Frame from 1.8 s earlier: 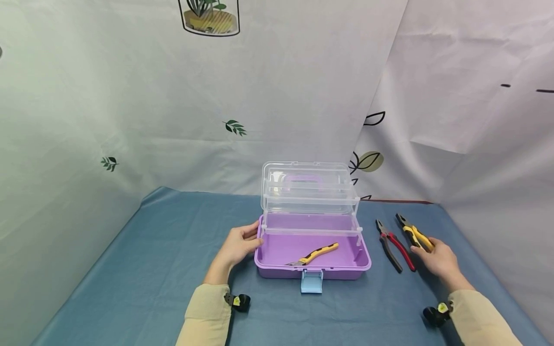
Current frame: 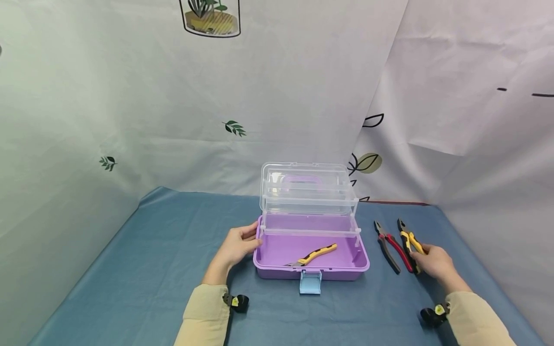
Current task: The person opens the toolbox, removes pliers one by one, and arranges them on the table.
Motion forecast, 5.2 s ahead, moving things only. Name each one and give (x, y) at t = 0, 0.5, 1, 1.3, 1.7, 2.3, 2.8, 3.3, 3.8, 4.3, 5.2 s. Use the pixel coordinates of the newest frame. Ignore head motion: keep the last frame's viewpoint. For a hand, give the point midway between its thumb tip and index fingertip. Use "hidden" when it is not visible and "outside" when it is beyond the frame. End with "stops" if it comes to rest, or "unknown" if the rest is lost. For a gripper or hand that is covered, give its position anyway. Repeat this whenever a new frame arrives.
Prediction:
right hand: (417, 252) (416, 249) (412, 243) (407, 240) (399, 239) (392, 239) (387, 239) (377, 238) (369, 238) (359, 241) (341, 251)

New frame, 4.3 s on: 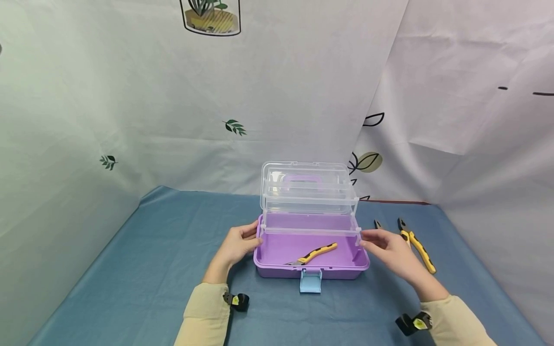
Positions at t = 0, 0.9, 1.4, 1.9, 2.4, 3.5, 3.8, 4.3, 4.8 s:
right hand: (359, 240) (341, 250) (331, 253) (326, 256) (320, 257) (319, 263) stops

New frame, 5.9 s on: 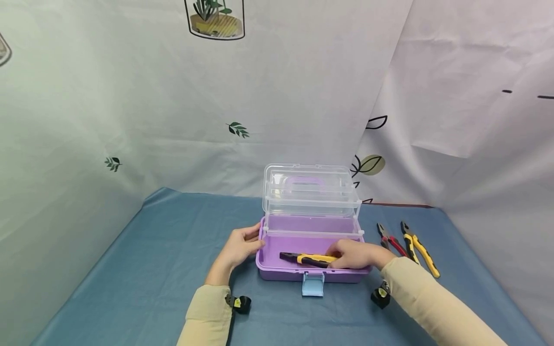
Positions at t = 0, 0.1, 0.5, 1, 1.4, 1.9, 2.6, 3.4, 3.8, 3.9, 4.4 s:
yellow and black pliers: (315, 259) (316, 260) (316, 260) (317, 259) (319, 257) (320, 255) (323, 256) (329, 251) (335, 251) (336, 251) (342, 249)
right hand: (323, 268) (323, 269) (324, 270) (322, 268) (324, 264) (327, 262) (331, 264) (339, 259) (345, 259) (347, 259) (352, 258)

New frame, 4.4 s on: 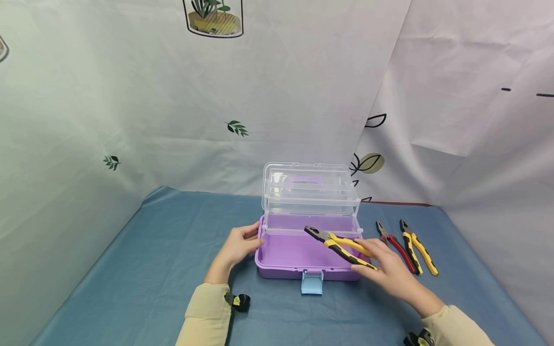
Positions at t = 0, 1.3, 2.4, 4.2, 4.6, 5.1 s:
yellow and black pliers: (341, 247) (361, 239) (380, 235) (406, 236) (414, 238) (422, 238)
right hand: (351, 256) (372, 252) (389, 249) (416, 250) (425, 251) (434, 251)

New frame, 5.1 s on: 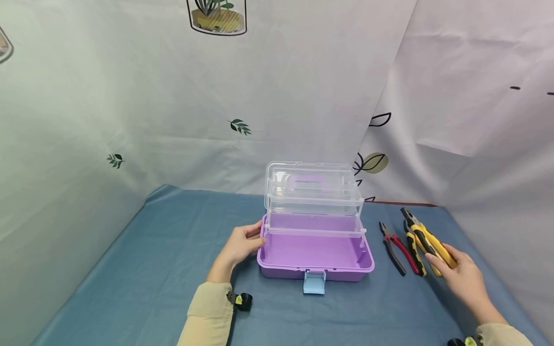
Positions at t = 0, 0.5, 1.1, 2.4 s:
yellow and black pliers: (426, 239) (438, 238) (444, 237) hidden
right hand: (439, 252) (452, 251) (459, 250) unknown

